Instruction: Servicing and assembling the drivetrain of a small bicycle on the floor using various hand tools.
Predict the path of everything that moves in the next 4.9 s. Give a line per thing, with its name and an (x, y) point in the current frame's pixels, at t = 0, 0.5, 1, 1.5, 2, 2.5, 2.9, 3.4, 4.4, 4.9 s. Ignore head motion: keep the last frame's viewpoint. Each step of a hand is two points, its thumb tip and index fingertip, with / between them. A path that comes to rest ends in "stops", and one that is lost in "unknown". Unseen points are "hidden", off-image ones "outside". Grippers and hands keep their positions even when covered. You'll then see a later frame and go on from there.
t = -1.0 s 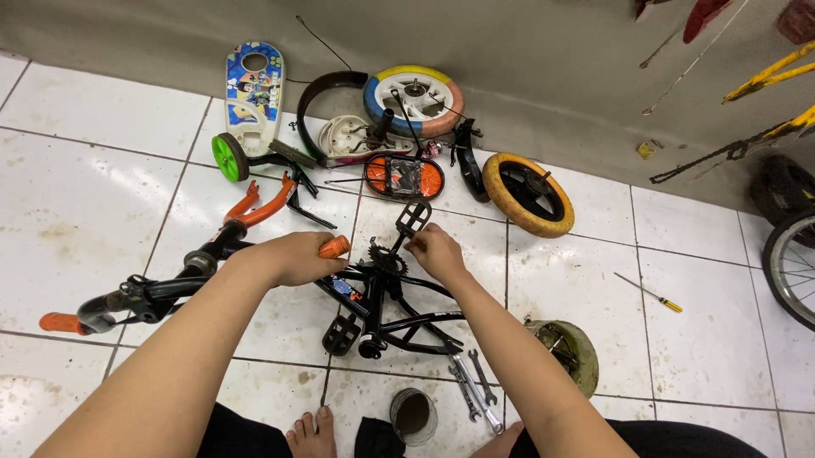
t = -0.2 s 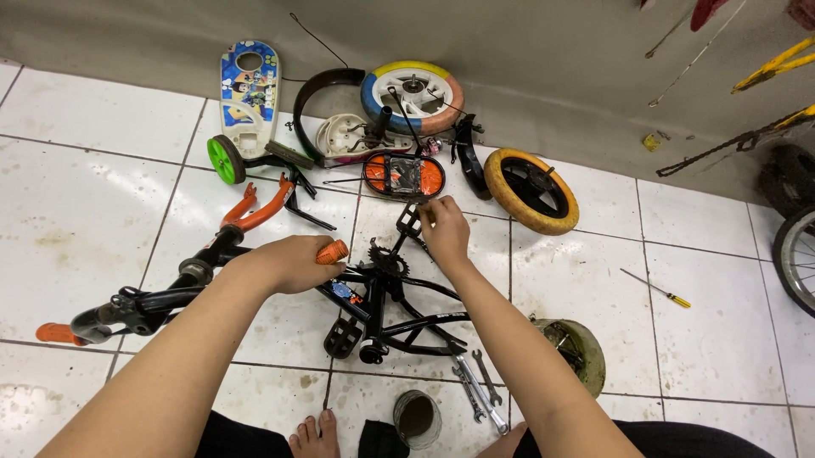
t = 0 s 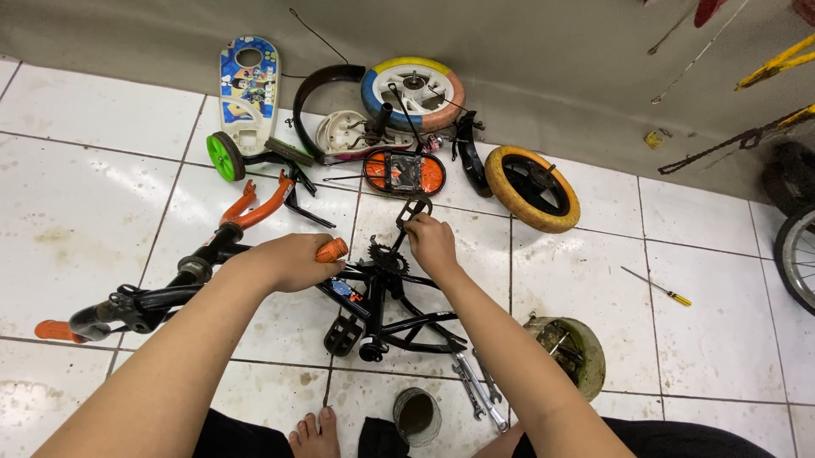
small dirty sponge: (410, 224) (417, 206) (413, 204) (421, 197) (423, 200) (416, 206) (413, 192) (420, 190) (417, 219) (420, 214)
right hand: (412, 230)/(405, 230) (416, 218)/(410, 218) (413, 214)/(410, 200) (417, 208)/(416, 199) (420, 205)/(420, 200) (417, 210)/(416, 205) (410, 198)/(409, 189) (418, 194)/(417, 187) (416, 223)/(413, 219) (420, 215)/(415, 213)

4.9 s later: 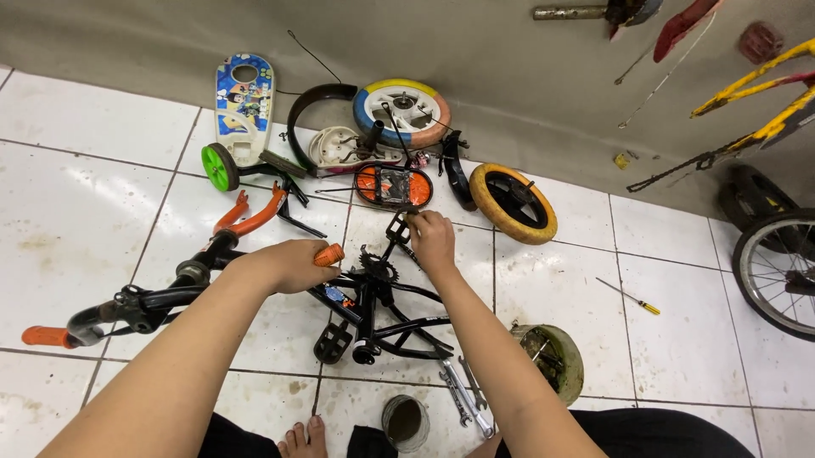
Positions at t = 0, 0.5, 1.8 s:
small dirty sponge: (413, 221) hidden (407, 252)
left hand: (332, 273)/(323, 257) (333, 273)/(324, 258) (306, 316)/(291, 253)
right hand: (413, 222)/(408, 220) (402, 233)/(399, 234) (410, 255)/(407, 252)

